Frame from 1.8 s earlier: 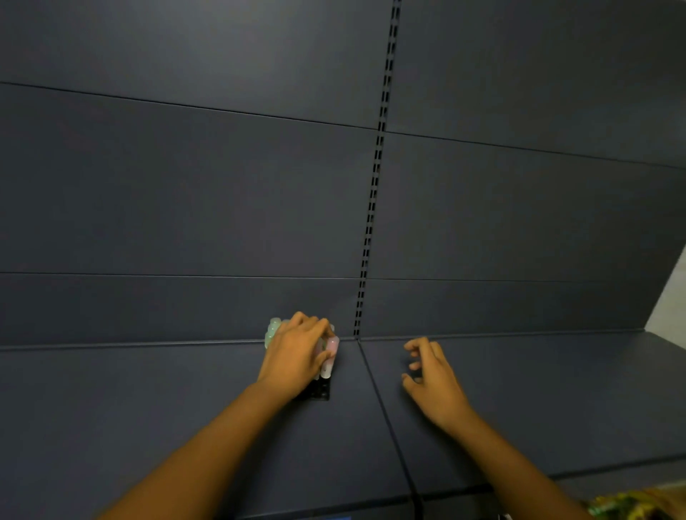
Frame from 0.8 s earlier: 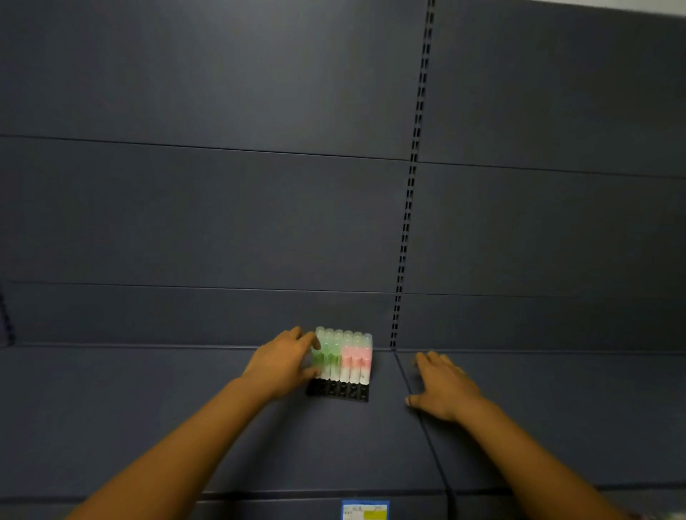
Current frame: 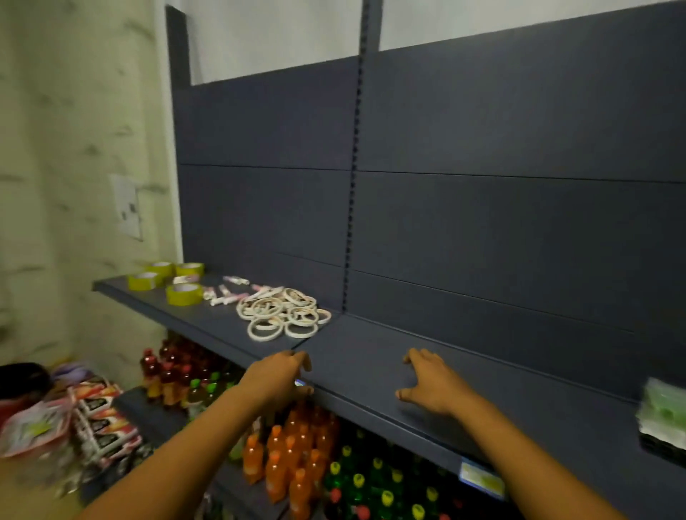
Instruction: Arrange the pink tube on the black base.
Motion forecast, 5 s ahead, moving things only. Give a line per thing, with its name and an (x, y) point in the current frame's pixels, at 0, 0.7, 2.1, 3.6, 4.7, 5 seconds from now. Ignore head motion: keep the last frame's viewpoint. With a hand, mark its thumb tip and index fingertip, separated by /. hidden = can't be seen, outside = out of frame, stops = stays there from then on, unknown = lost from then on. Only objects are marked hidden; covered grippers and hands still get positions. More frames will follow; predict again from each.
pink and white tube: hidden (228, 287) (211, 271) (213, 251) (464, 335) (553, 368)
pink and white tube: hidden hidden (243, 274) (246, 264) (525, 372) (632, 413)
left hand: (313, 387)/(310, 363) (214, 324)/(211, 313) (216, 275)/(217, 274) (215, 258)/(215, 251) (461, 347)/(472, 311) (553, 380)/(564, 341)
right hand: (394, 389)/(404, 358) (273, 320)/(283, 304) (238, 283)/(248, 274) (247, 266)/(249, 259) (527, 374)/(538, 353) (635, 415)/(653, 390)

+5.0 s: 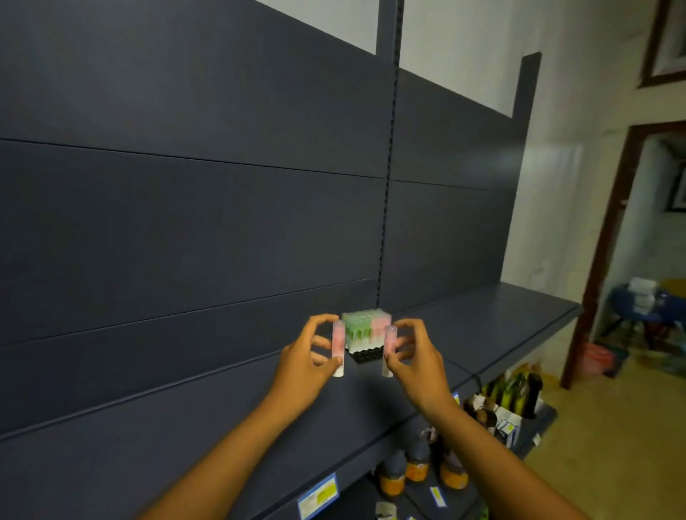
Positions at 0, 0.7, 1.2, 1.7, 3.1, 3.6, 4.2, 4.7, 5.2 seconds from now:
pink and white tube: (338, 348) (353, 313) (362, 333) (363, 337) (365, 340) hidden hidden hidden hidden
pink and white tube: (389, 351) (385, 307) (386, 306) (394, 314) (371, 338) hidden hidden hidden hidden
left hand: (340, 359)/(339, 321) (355, 320)/(353, 299) (364, 335)/(363, 320) (364, 341)/(362, 324) (338, 350)/(327, 335) (322, 362)/(308, 345) outside outside unknown
right hand: (389, 350)/(394, 328) (388, 312)/(386, 292) (386, 309)/(386, 293) (393, 319)/(394, 301) (375, 336)/(368, 322) (352, 344)/(345, 322) (135, 514)/(126, 453) outside outside

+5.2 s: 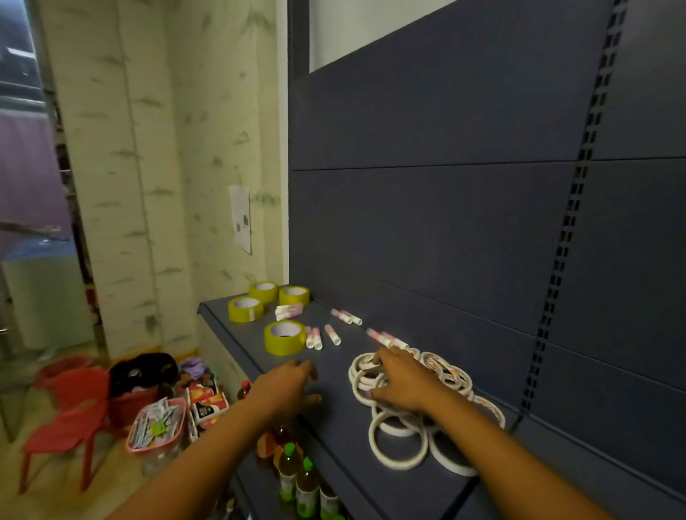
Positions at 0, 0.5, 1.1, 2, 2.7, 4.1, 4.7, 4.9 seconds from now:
pink and white tube: (288, 309) (288, 309) (288, 309) (287, 303) (297, 309) (448, 375) outside outside
pink and white tube: (332, 335) (332, 335) (327, 328) (323, 299) (326, 299) (497, 425) outside hidden
left hand: (322, 394)/(318, 373) (301, 322)/(302, 312) (283, 312)/(281, 302) (277, 297)/(280, 291) (285, 302)/(280, 303) (420, 387)/(437, 331) outside outside
right hand: (369, 389)/(375, 362) (330, 330)/(338, 317) (320, 321)/(327, 305) (316, 298)/(326, 304) (320, 301)/(324, 301) (478, 431)/(492, 420) unknown

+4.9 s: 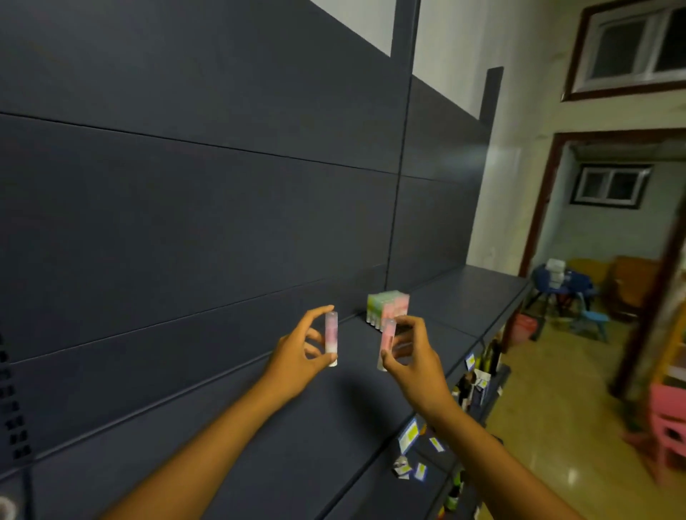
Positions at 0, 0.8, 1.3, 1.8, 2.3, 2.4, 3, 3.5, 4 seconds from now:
pink and white tube: (331, 338) (411, 297) (382, 284) (382, 284) (401, 296) (408, 293) (431, 299) (426, 306) (433, 305)
pink and white tube: (386, 343) (449, 303) (408, 297) (399, 311) (403, 314) (404, 313) hidden hidden hidden
left hand: (334, 356)/(334, 308) (412, 309)/(409, 277) (384, 295)/(380, 268) (381, 294)/(377, 268) (400, 307)/(394, 280) (406, 304)/(403, 278) (427, 298)/(425, 292) (420, 306)/(420, 300) (427, 306)/(422, 293)
right hand: (384, 352)/(394, 323) (447, 307)/(452, 286) (410, 302)/(410, 284) (400, 313)/(398, 298) (405, 317)/(400, 298) (412, 319)/(407, 299) (440, 312)/(435, 300) (438, 314)/(434, 302) (443, 312)/(438, 299)

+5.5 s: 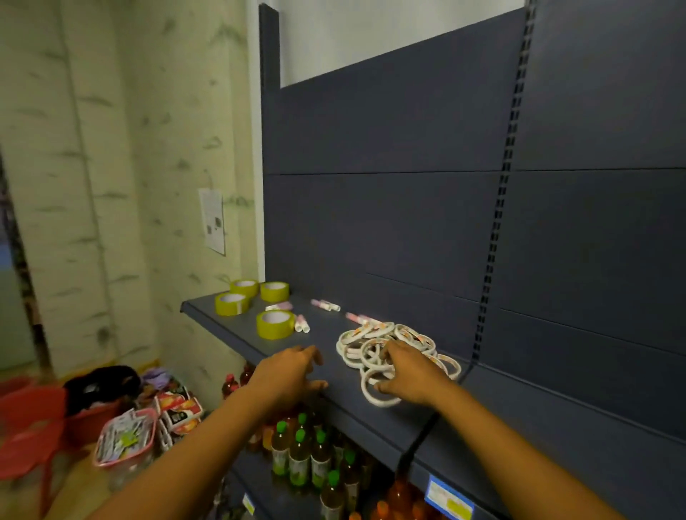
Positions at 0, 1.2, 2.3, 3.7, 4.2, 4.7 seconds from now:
pink and white tube: hidden (271, 299) (271, 274) (297, 274) (375, 308) (601, 414)
pink and white tube: (320, 305) (320, 305) (317, 302) (347, 287) (440, 341) outside
left hand: (328, 381)/(322, 358) (267, 296)/(268, 293) (269, 281)/(270, 275) (296, 283)/(295, 274) (371, 323)/(371, 310) (589, 435)/(591, 411)
right hand: (375, 383)/(384, 359) (304, 307)/(314, 297) (309, 302)/(316, 294) (337, 291)/(339, 286) (427, 352)/(431, 343) outside

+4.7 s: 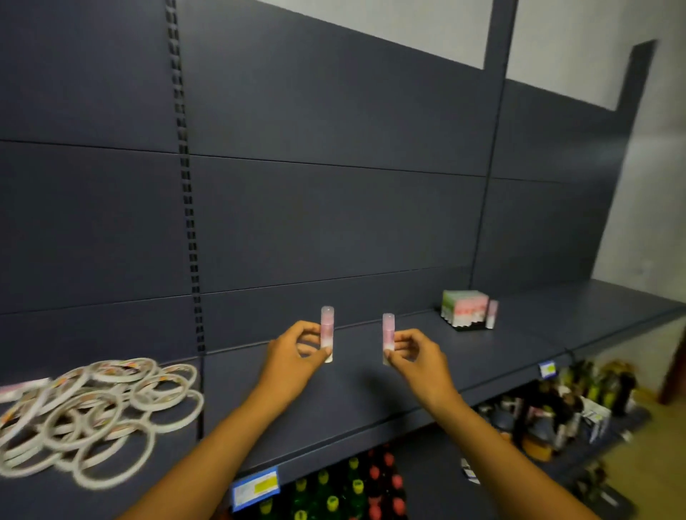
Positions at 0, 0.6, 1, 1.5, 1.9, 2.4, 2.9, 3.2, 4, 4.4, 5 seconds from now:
pink and white tube: (327, 333) (434, 297) (471, 294) (480, 300) (476, 300) (479, 300) (484, 304) (487, 309) (480, 315) stops
pink and white tube: (388, 338) (486, 305) (517, 298) (497, 304) (485, 309) stops
left hand: (328, 351)/(324, 335) (436, 308)/(433, 296) (475, 303)/(471, 274) (486, 305)/(483, 283) (483, 302)/(477, 285) (485, 303)/(480, 285) (488, 304)/(487, 291) (489, 308)/(489, 297) (483, 313)/(479, 304) (482, 316)/(469, 301) (370, 364)/(346, 345)
right hand: (387, 353)/(391, 342) (483, 313)/(488, 305) (516, 306)/(523, 280) (499, 301)/(504, 293) (487, 301)/(490, 297) (487, 304)/(491, 300) (506, 301)/(501, 290) (520, 317)/(515, 299) (518, 320)/(514, 303) (517, 326)/(512, 310) (414, 345)/(405, 320)

